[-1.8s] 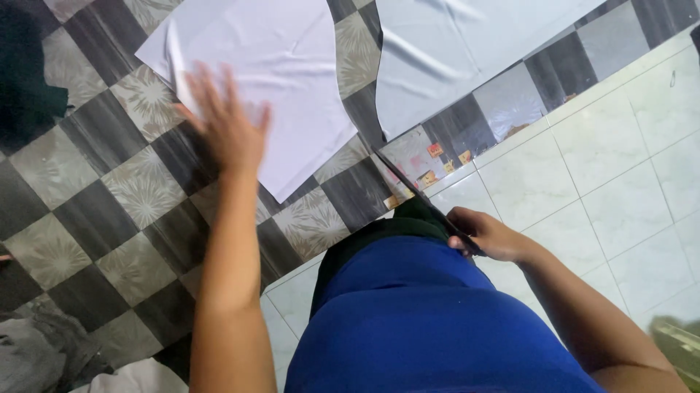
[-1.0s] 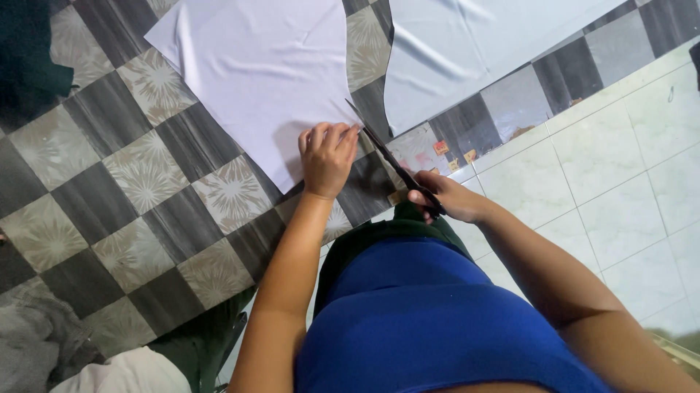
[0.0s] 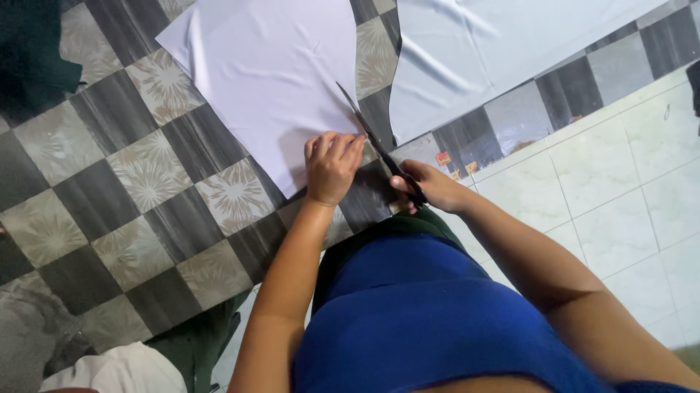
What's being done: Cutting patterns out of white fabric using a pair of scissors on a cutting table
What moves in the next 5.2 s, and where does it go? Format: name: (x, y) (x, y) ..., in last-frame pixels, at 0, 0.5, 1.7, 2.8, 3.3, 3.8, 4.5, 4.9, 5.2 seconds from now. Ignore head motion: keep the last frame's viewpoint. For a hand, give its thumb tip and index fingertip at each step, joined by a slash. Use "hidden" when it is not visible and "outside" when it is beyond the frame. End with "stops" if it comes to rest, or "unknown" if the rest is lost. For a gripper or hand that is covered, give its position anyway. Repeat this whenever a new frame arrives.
black tailor's scissors: (385, 156) (381, 151) (346, 98) (313, 48) (309, 42) (301, 11) (651, 33) outside outside
wide white fabric piece: (273, 79) (274, 73) (263, 64) (257, 60) (256, 59) (260, 62) (492, 37) outside hidden
left hand: (361, 144)/(364, 137) (360, 142)/(363, 134) (355, 141)/(357, 136) (355, 135)/(357, 130) (356, 135)/(357, 129) (357, 135)/(360, 126) outside outside unknown
right hand: (388, 182)/(395, 185) (385, 178)/(392, 180) (353, 128)/(362, 131) (316, 75)/(331, 87) (308, 63)/(323, 75) (298, 35)/(324, 38) (635, 68)/(621, 81) outside outside

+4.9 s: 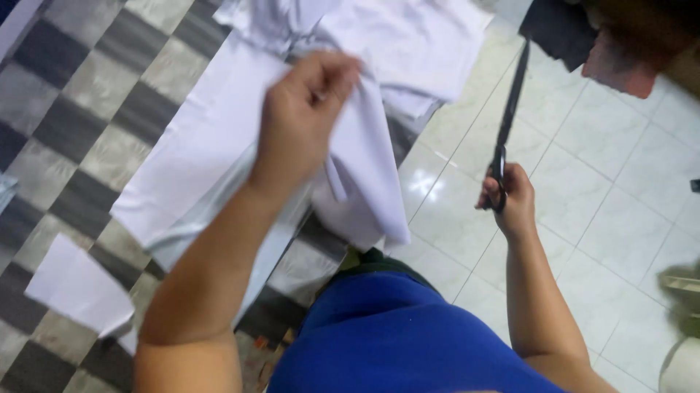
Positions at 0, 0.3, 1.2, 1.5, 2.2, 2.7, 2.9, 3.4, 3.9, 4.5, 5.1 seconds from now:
black tailor's scissors: (502, 142) (582, 145) (496, 128) (362, 174) (178, 367) (148, 345) (144, 341) (122, 345) (91, 345) (226, 257) (414, 161)
small tapered white fabric scrap: (77, 286) (77, 286) (77, 286) (88, 278) (109, 305) (87, 319) (85, 318) (81, 319) (77, 323) (98, 275) outside
right hand: (485, 176)/(495, 177) (558, 171)/(558, 174) (493, 163)/(496, 162) (387, 206)/(388, 193) (191, 389)/(216, 369) (158, 362)/(181, 347) (157, 359)/(178, 342) (132, 362)/(155, 343) (111, 358)/(126, 341) (248, 291)/(256, 275) (420, 194)/(427, 189)

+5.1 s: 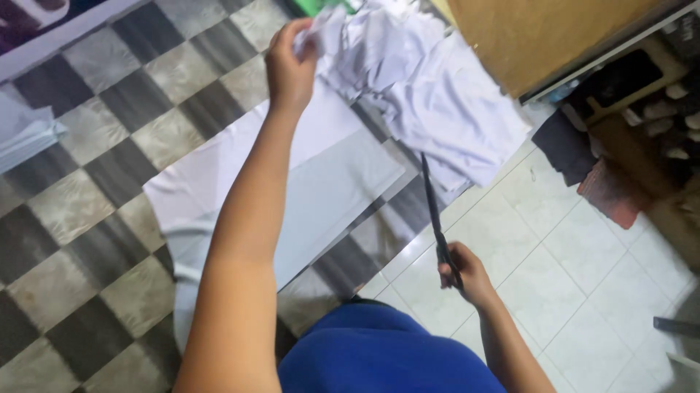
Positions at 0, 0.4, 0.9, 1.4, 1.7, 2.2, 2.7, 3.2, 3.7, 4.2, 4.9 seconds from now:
black tailor's scissors: (439, 233) (475, 222) (363, 189) (324, 184) (303, 234) (300, 263) (377, 241) (356, 197) (327, 135) (323, 139) (323, 139)
white fabric with grey pattern piece on top: (295, 196) (295, 196) (275, 188) (271, 188) (240, 219) (195, 261) (180, 270) (222, 253) (228, 259) stops
left hand: (309, 47)/(309, 27) (341, 46)/(335, 13) (188, 340)/(174, 335) (185, 352)/(184, 351) (97, 385)/(98, 390) outside (292, 287)/(281, 285) (315, 276)/(314, 281) (324, 300)/(318, 298) (316, 313)/(315, 308) (319, 315)/(316, 306)
right hand: (438, 266)/(442, 261) (471, 252)/(473, 248) (394, 222)/(392, 197) (361, 210)/(358, 188) (340, 261)/(342, 239) (332, 294)/(332, 273) (412, 255)/(413, 246) (395, 214)/(382, 193) (364, 154)/(356, 127) (306, 182)/(292, 179) (285, 187)/(286, 178)

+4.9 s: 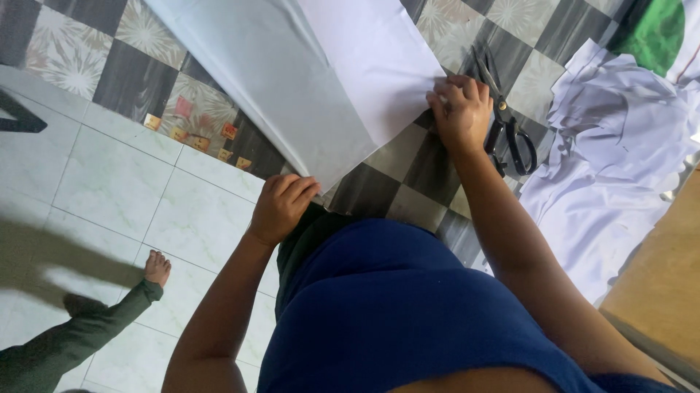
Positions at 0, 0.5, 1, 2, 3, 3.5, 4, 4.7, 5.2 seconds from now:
black tailor's scissors: (503, 111) (500, 111) (501, 112) (447, 195) (416, 178) (413, 181) (404, 175) (397, 184) (390, 187)
left hand: (311, 192)/(318, 185) (336, 188)/(337, 178) (361, 172)/(359, 165) (363, 153)/(362, 154) (362, 156)/(364, 154) (363, 156)/(365, 156) (363, 156)/(364, 156) (344, 158)/(347, 145) (294, 168)/(263, 130)
right hand: (428, 95)/(439, 91) (487, 163)/(512, 141) (499, 159)/(526, 134) (477, 218)/(472, 225) (440, 200)/(438, 206) (439, 206)/(432, 211) (430, 201)/(426, 207) (417, 214)/(409, 213) (405, 218)/(401, 217)

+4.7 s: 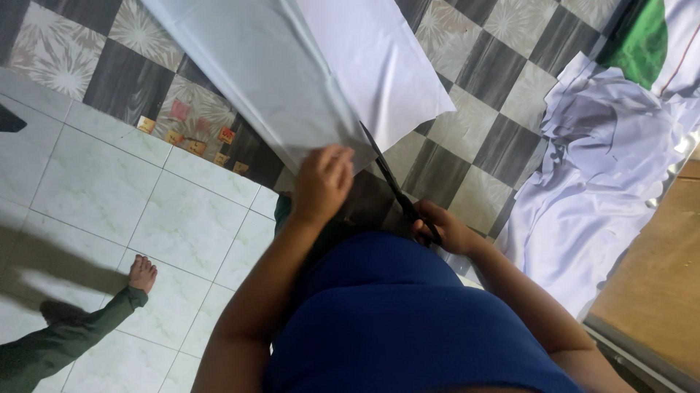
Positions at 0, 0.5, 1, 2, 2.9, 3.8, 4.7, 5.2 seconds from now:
black tailor's scissors: (397, 190) (391, 193) (393, 193) (381, 169) (368, 142) (354, 118) (338, 82) (325, 59)
white fabric with grey pattern piece on top: (312, 71) (311, 84) (309, 84) (307, 85) (307, 82) (298, 73) (290, 61) (286, 52)
left hand: (345, 163)/(349, 150) (294, 172)/(264, 134) stops
right hand: (417, 220)/(409, 218) (405, 224)/(401, 223) (403, 224)/(402, 222) (391, 203)/(392, 196) (375, 173)/(381, 172) (362, 149)/(367, 148) (343, 112)/(353, 120) (331, 83)/(340, 96)

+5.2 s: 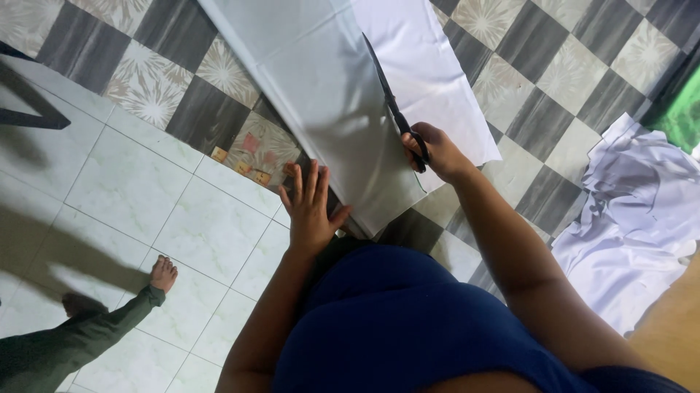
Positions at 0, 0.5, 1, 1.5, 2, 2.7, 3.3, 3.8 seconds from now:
black tailor's scissors: (395, 109) (388, 100) (379, 89) (371, 68) (370, 59) (362, 45) (355, 18) (353, 10)
white fabric with grey pattern piece on top: (355, 98) (353, 95) (346, 89) (343, 75) (345, 63) (341, 56) stops
left hand: (351, 208)/(325, 170) (351, 208)/(325, 169) (353, 207)/(325, 169) (318, 172)/(289, 129) (257, 79)/(225, 27) (250, 66)/(221, 18) stops
right hand: (399, 133)/(403, 141) (392, 121)/(394, 132) (378, 110)/(383, 122) (371, 88)/(376, 104) (369, 86)/(377, 99) (361, 78)/(369, 88) (353, 41)/(360, 62) (350, 33)/(359, 53)

